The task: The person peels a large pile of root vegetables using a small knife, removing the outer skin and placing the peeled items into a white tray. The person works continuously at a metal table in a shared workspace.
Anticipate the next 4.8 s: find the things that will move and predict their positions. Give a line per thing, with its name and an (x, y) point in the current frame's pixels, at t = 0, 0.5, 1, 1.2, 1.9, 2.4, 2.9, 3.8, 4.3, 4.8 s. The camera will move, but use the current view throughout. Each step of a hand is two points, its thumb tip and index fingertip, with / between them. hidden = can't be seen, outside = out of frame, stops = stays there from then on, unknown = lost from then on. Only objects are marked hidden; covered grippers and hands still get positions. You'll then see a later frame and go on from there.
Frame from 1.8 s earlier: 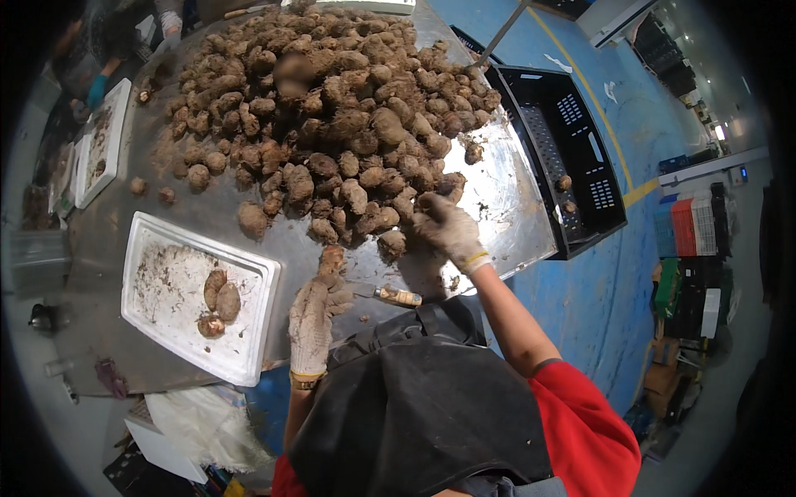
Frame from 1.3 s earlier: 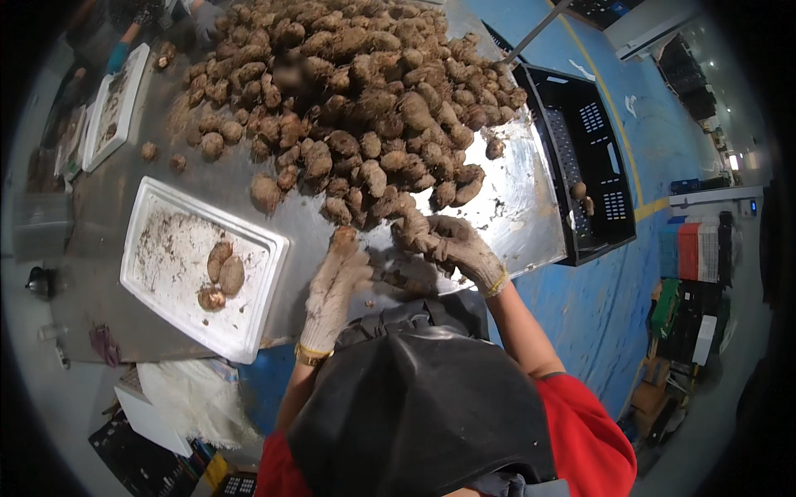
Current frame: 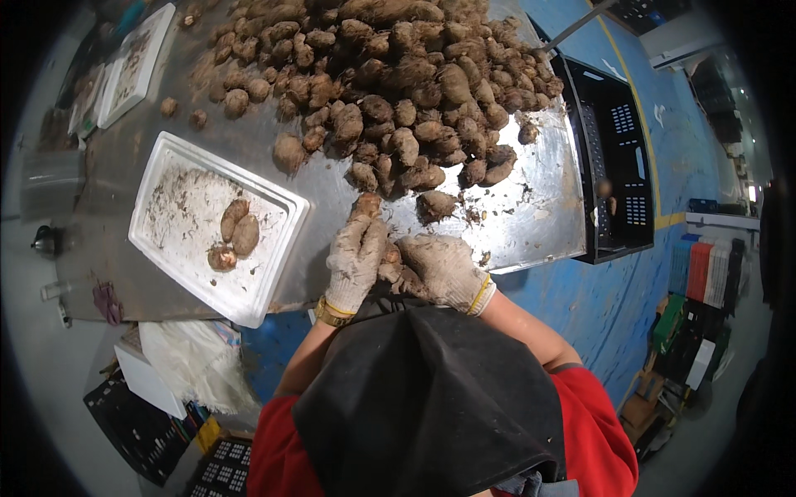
oblong brown taro root: (389, 262) (378, 241) (378, 237) (378, 236) (379, 229) (377, 234) (369, 228) (367, 241) (352, 240) (348, 240)
left hand: (372, 233)/(365, 222) (378, 233)/(355, 213) (379, 213)/(369, 216) (356, 204)/(361, 204) (348, 208)/(357, 202) (353, 213)/(358, 207) (347, 198)/(358, 193) (344, 211)/(370, 210) (325, 220)/(356, 216) (330, 221)/(353, 231)
right hand: (398, 271)/(407, 256) (386, 278)/(408, 264) (413, 266)/(412, 251) (389, 281)/(400, 257) (383, 267)/(400, 261) (385, 254)/(405, 252) (422, 244)/(432, 237) (394, 215)/(397, 190) (421, 259)/(427, 241) (428, 257)/(419, 236)

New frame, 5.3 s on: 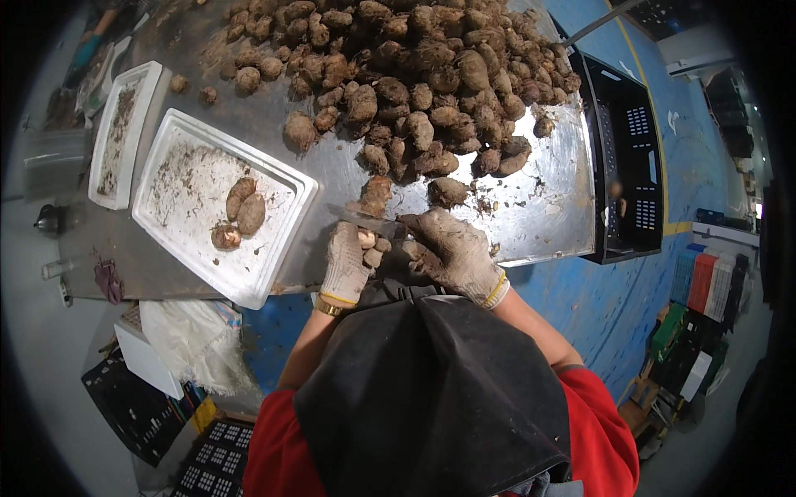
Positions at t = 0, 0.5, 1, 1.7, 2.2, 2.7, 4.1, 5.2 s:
small knife with wooden handle: (383, 226) (410, 186) (410, 206) (410, 192) (410, 198) (402, 218) (411, 195) (413, 205)
oblong brown taro root: (363, 229) (372, 233) (369, 227) (376, 230) (373, 227) (375, 231) (369, 230) (376, 246)
right hand: (411, 247)/(411, 222) (435, 220)/(439, 199) (433, 233)/(433, 206) (433, 227)/(435, 200) (437, 230)/(438, 202) (425, 238)/(429, 213) (432, 229)/(435, 200) (432, 236)/(437, 216)

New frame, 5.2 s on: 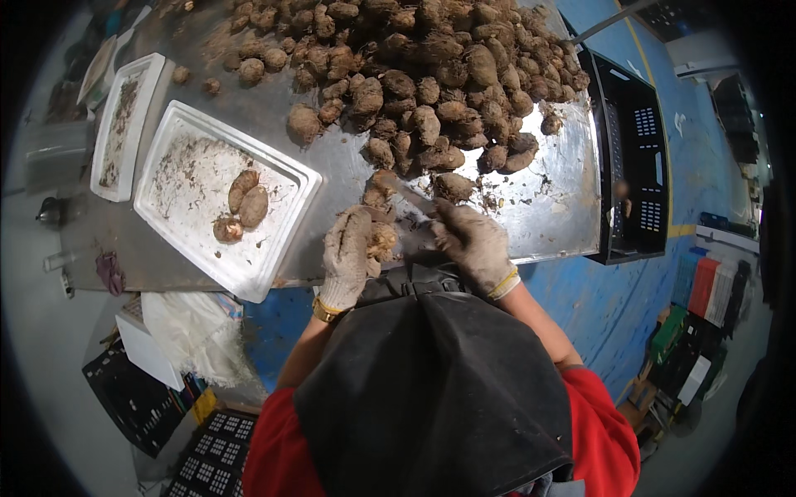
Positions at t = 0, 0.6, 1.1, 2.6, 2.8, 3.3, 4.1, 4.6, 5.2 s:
small knife with wooden handle: (418, 200) (408, 215) (412, 204) (411, 211) (407, 215) (432, 220) (413, 213) (422, 203) (419, 198)
oblong brown taro root: (379, 240) (352, 223) (338, 213) (288, 204) (222, 188) (233, 161) stops
reddish-brown taro root: (379, 190) (379, 190) (379, 190) (379, 190) (379, 190) (381, 180) (353, 219) (297, 300) hidden
left hand: (349, 217)/(363, 210) (323, 208)/(342, 197) (349, 226)/(325, 197) (261, 205)/(292, 190) (220, 188)/(256, 171) (400, 191)/(373, 170) (328, 211)/(361, 193) (285, 283)/(306, 282) (283, 279)/(296, 279)
right hand: (436, 232)/(441, 212) (433, 243)/(433, 220) (434, 235)/(436, 209) (433, 239)/(435, 215) (431, 243)/(434, 220) (451, 248)/(457, 226) (433, 238)/(440, 221) (439, 229)/(443, 207) (436, 223)/(445, 208)

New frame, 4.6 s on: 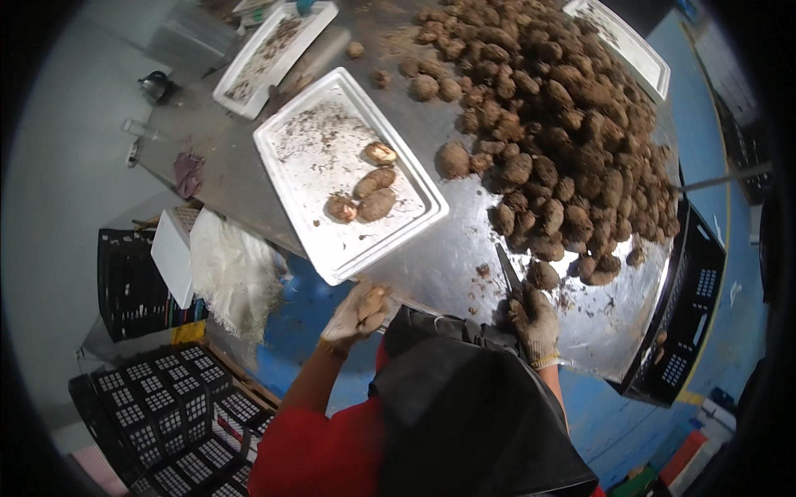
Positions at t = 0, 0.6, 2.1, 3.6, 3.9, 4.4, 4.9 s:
small knife with wooden handle: (511, 276) (510, 270) (524, 267) (517, 267) (521, 266) (531, 256) (529, 258)
left hand: (366, 282)/(385, 291) (350, 277)/(362, 283) (288, 224)/(295, 226) (342, 272)/(348, 268) (361, 282)/(360, 282) (357, 277)/(370, 275) (359, 277)/(370, 277)
right hand: (515, 303)/(525, 287) (515, 297)/(526, 289) (520, 296)/(531, 283) (514, 293)/(522, 283) (518, 293)/(525, 288) (529, 288)/(539, 279) (524, 288)/(535, 279)

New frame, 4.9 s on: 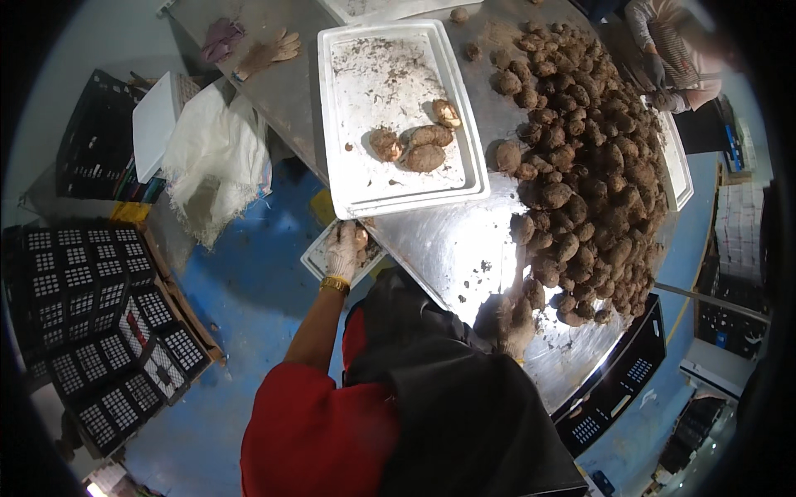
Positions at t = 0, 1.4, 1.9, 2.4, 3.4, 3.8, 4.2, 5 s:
small knife with wooden handle: (519, 273) hidden hidden (497, 272) (554, 346) stops
reddish-brown taro root: (359, 239) hidden hidden (464, 228) (484, 258) (486, 256) (490, 257) (475, 251)
left hand: (347, 220)/(357, 225) (496, 297)/(515, 276) (482, 241)/(482, 249) (460, 194)/(483, 213) (477, 230)/(479, 249) (486, 230)/(486, 250) (490, 230)/(490, 249) (478, 223)/(483, 228)
right hand: (505, 297)/(514, 294) (507, 318)/(492, 284) (488, 276)/(495, 275) (484, 309)/(496, 299) (479, 279)/(487, 271) (484, 280)/(497, 266) (495, 279)/(502, 277) (484, 286)/(498, 284)

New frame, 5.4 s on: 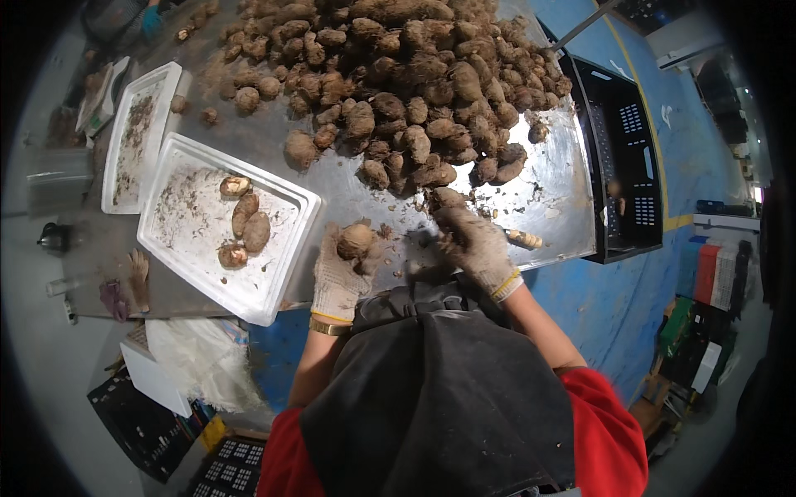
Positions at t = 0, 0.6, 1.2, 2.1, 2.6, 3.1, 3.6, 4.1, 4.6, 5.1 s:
small knife with wooden handle: (510, 236) (476, 240) (431, 218) (380, 236) (382, 248) (388, 238) (393, 222) (402, 236) (403, 241) hidden
reddish-brown taro root: (354, 240) (349, 239) (378, 263) (368, 258) (362, 263) (365, 263) (377, 270) (233, 231) (221, 226) (221, 226)
pale brown taro root: (417, 143) (417, 143) (417, 143) (417, 143) (417, 143) (417, 143) (417, 143) (417, 143) (415, 144) (396, 195)
left hand: (329, 224)/(362, 224) (344, 245)/(348, 218) (363, 258)/(373, 236) (374, 258)/(364, 239) (346, 255)/(358, 242) (352, 250)/(376, 250) (381, 262)/(382, 256) (250, 222)/(238, 215) (428, 155)/(394, 132) (392, 212)/(386, 175)
right hand: (442, 239)/(445, 217) (490, 255)/(493, 236) (435, 236)/(445, 234) (405, 256)/(410, 247) (409, 264)/(409, 250) (416, 257)/(416, 251) (412, 257)/(411, 241) (421, 262)/(427, 247) (438, 252)/(429, 231) (432, 239)/(441, 199)

